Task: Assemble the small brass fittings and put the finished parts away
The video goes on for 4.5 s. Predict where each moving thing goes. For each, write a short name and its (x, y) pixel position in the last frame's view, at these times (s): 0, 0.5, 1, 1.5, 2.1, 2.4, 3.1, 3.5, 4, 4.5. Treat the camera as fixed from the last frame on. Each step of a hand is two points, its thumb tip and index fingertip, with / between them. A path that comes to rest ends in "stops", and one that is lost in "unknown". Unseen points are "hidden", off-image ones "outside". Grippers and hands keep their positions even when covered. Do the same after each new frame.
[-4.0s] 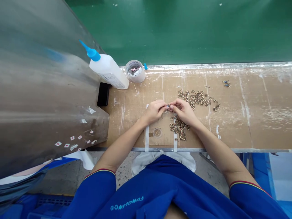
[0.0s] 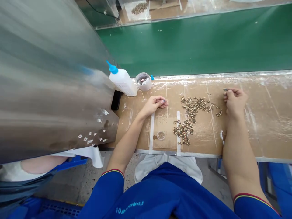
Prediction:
small gray part: (166, 102) hidden hidden hidden hidden hidden hidden (167, 106) (168, 109) (169, 110)
wooden toothpick: (161, 136) (161, 136) (164, 134) (161, 136) (162, 135) (161, 136) (162, 135) (162, 135) (160, 135) (164, 128)
left hand: (165, 102)/(167, 103) (163, 103)/(165, 106) (161, 103)/(165, 104) (161, 101)/(162, 103) (161, 101)/(164, 103) (161, 105)/(164, 105) (161, 106)/(162, 106) (170, 105)/(169, 107) (171, 111)/(169, 109) (171, 112)/(169, 111)

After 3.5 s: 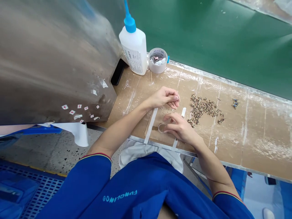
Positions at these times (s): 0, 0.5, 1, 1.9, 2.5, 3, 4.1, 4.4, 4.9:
small gray part: (178, 99) (177, 103) (177, 104) stops
wooden toothpick: (162, 128) (160, 128) (167, 122) (183, 105) (182, 105) (181, 106) (162, 127) stops
left hand: (183, 99)/(179, 101) (180, 106)/(177, 103) (179, 107)/(177, 105) (177, 110)/(177, 109) stops
right hand: (163, 127)/(161, 131) (162, 127)/(161, 131) (166, 122)/(167, 125) (186, 103)/(185, 105) (184, 104)/(183, 107) (183, 106)/(181, 109) (164, 125)/(162, 129) stops

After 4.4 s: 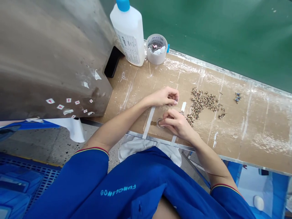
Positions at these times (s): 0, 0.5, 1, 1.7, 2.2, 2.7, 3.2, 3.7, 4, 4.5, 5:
wooden toothpick: (160, 123) (159, 123) (168, 118) (185, 102) (184, 103) (183, 102) (183, 103) (177, 114) (161, 124) stops
right hand: (161, 123)/(160, 127) (160, 121)/(159, 124) (168, 118)/(168, 121) (188, 100)/(186, 103) (185, 101)/(184, 104) (185, 101)/(184, 104) (185, 102)/(183, 105) (179, 113)/(177, 115) (162, 123)/(159, 125) (199, 96)/(196, 97) (193, 98)/(191, 98)

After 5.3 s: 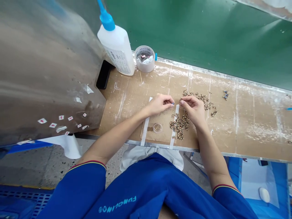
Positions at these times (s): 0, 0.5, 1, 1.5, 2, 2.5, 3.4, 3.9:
small brass fitting: (180, 101) (176, 101) (176, 102) (175, 104) (174, 106) (175, 104) (174, 106) (177, 102)
left hand: (173, 105)/(173, 107) (173, 104)/(173, 106) (173, 104)/(172, 106) (172, 105)/(170, 108) (172, 107)/(170, 109) (173, 106)/(171, 108) (172, 107)/(169, 111) (174, 104)/(172, 108)
right hand: (179, 102)/(180, 100) (174, 102)/(176, 102) (173, 102)/(175, 104) (173, 105)/(176, 107) (172, 107)/(175, 109) (173, 105)/(175, 107) (171, 106)/(175, 109) (180, 101)/(176, 104)

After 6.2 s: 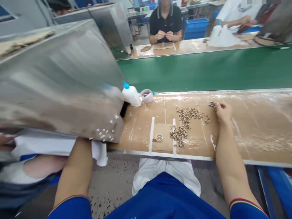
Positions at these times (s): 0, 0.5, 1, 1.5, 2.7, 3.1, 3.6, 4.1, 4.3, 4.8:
small gray part: hidden (86, 159) (156, 118) (164, 114) (167, 117) stops

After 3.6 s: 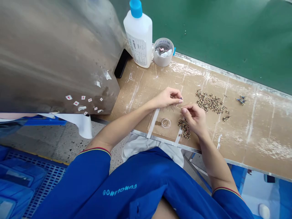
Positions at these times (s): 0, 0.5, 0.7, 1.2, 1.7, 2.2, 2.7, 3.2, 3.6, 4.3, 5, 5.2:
small gray part: (182, 100) (183, 101) (182, 101) (182, 100) (183, 100) (182, 100) (183, 100) (182, 102) (183, 104) (183, 105) stops
wooden toothpick: (166, 123) (166, 122) (165, 123) (164, 125) (164, 124) (165, 122) (167, 122) (179, 116) (191, 102) (188, 104) stops
left hand: (184, 104)/(180, 102) (183, 104)/(181, 102) (183, 103)/(181, 102) (183, 103)/(181, 103) (183, 103)/(182, 102) (182, 103)/(181, 103) (182, 103)/(181, 103) (182, 105)/(181, 104) (183, 106)/(182, 106) (182, 107)/(181, 108) stops
right hand: (181, 109)/(180, 111) (167, 120)/(166, 122) (167, 121)/(163, 123) (167, 123)/(163, 127) (168, 122)/(165, 126) (169, 121)/(165, 125) (171, 120)/(169, 124) (185, 111)/(182, 113) (199, 100)/(196, 101) (194, 102)/(191, 102) (192, 104)/(188, 106) (192, 105)/(188, 107)

